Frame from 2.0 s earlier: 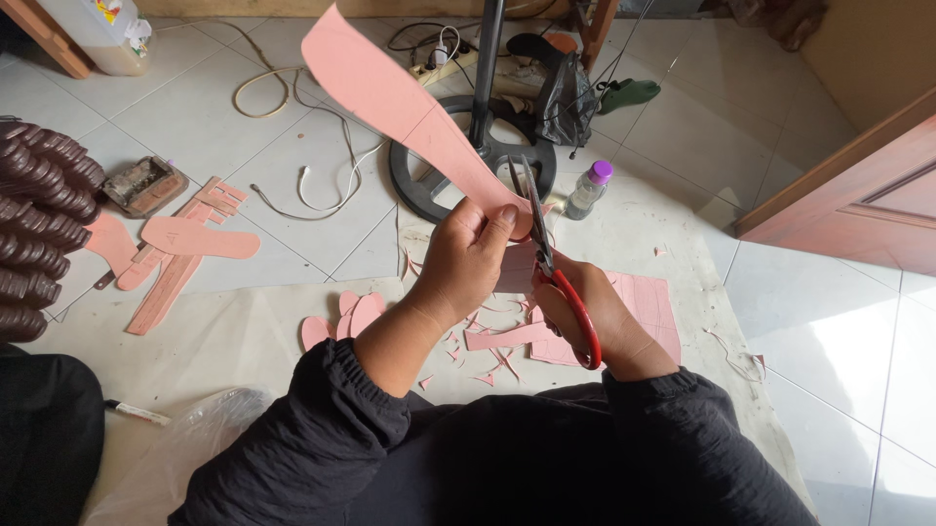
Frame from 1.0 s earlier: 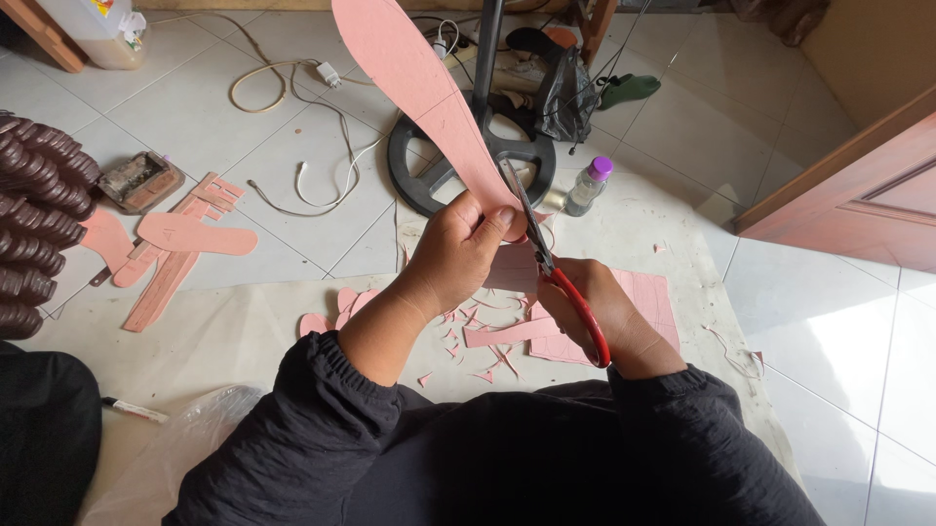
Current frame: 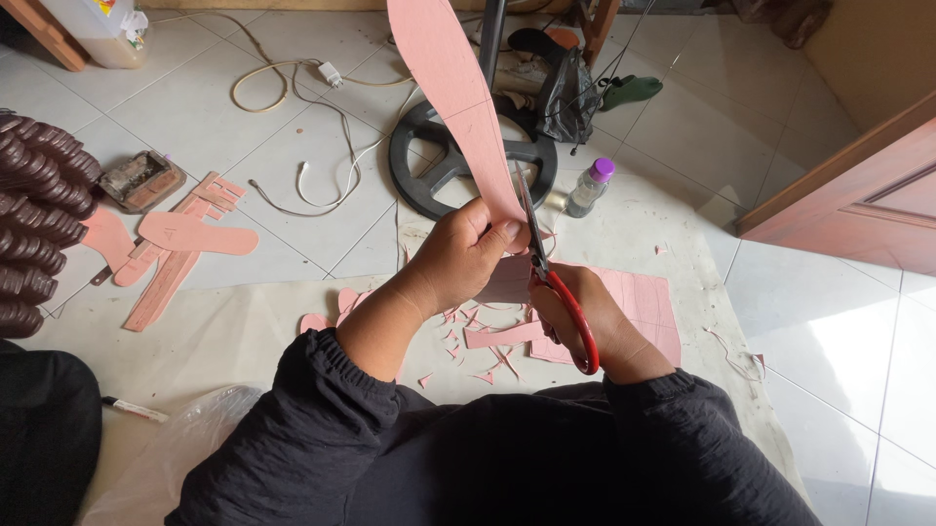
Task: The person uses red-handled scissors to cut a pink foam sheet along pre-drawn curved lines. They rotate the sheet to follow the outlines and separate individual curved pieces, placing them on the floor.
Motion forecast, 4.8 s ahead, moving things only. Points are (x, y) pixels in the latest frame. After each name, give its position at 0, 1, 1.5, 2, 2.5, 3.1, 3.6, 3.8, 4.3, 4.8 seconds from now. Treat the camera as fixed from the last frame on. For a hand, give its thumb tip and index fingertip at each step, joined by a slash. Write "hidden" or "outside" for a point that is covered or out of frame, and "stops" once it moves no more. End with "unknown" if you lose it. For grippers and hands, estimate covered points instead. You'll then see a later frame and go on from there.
pink foam insole piece: (465, 114) (509, 119) (549, 145) (489, 145) (491, 145) (484, 141) (480, 148) stops
red-handled scissors: (541, 269) (579, 247) (566, 250) (571, 253) (553, 272) (552, 272) (550, 273) (549, 273) (543, 273) (539, 273)
pink foam sheet with marked lines: (507, 281) (517, 379) stops
left hand: (515, 222)/(524, 228) (524, 234)/(532, 244) (529, 237)/(543, 248) (514, 215)/(518, 211) (515, 210)/(515, 206) (510, 208)/(509, 207) (506, 210)/(504, 208) (503, 210)/(501, 210) (499, 209)/(500, 207) (498, 208)/(499, 203)
right hand: (534, 296)/(536, 304) (547, 261)/(536, 267) (532, 267)/(527, 271) (538, 285)/(534, 282) (534, 303)/(534, 305) (536, 308)/(539, 313) (538, 298)/(543, 311) (538, 294)/(543, 307) (536, 294)/(538, 309) (532, 293)/(534, 313)

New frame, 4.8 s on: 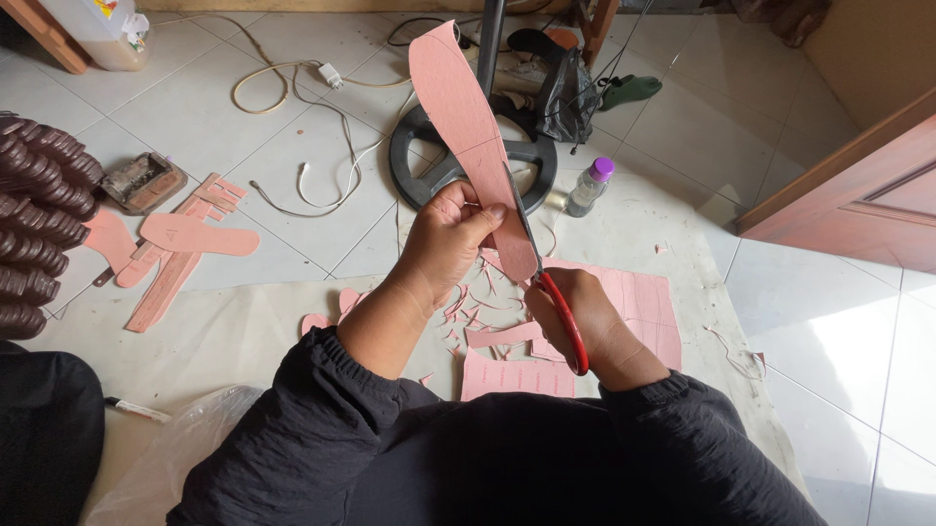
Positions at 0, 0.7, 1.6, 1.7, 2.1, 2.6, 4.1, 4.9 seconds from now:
pink foam insole piece: (477, 149) (492, 168) (493, 170) (483, 177) (499, 195) (497, 187) (503, 197) (516, 218)
red-handled scissors: (540, 272) (557, 266) (555, 270) (553, 270) (561, 266) (561, 265) (558, 257) (561, 251)
left hand: (499, 207)/(500, 202) (518, 224)/(528, 215) (514, 220)/(523, 215) (504, 207)/(512, 203) (511, 210)/(516, 191) (509, 206)/(516, 190) (515, 216)/(524, 203) (512, 212)/(515, 207)

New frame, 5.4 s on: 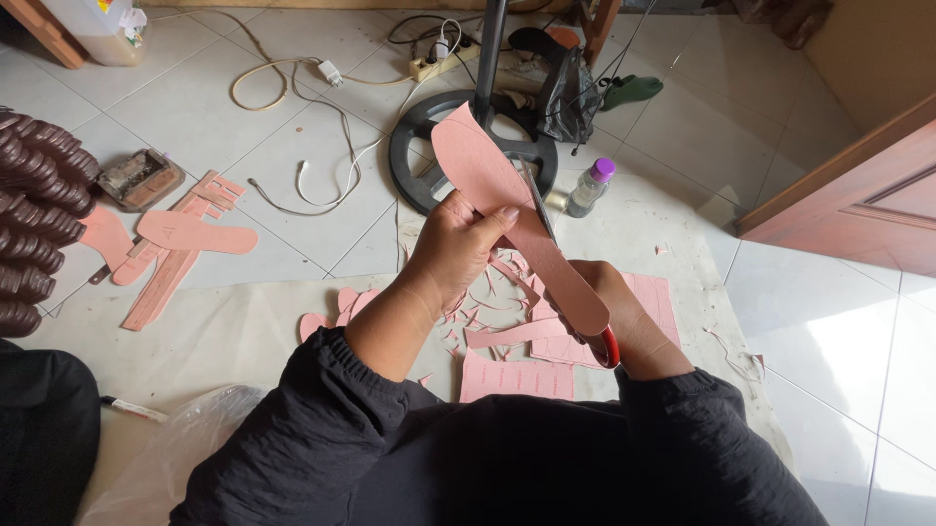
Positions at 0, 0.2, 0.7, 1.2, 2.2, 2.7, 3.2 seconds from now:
pink foam insole piece: (515, 216) (513, 216) (528, 232) (529, 229) (542, 243) (525, 245) (526, 273)
left hand: (513, 210)/(516, 203) (509, 210)/(512, 204) (521, 221)/(528, 212) (521, 219)/(525, 209) (537, 230)/(536, 225) (515, 214)/(516, 206) (510, 205)/(512, 197)
right hand: (551, 291)/(556, 303) (552, 292)/(555, 300) (541, 294)/(539, 290) (543, 284)/(541, 285) (547, 278)/(547, 283) (538, 285)/(540, 290) (542, 286)/(546, 295)

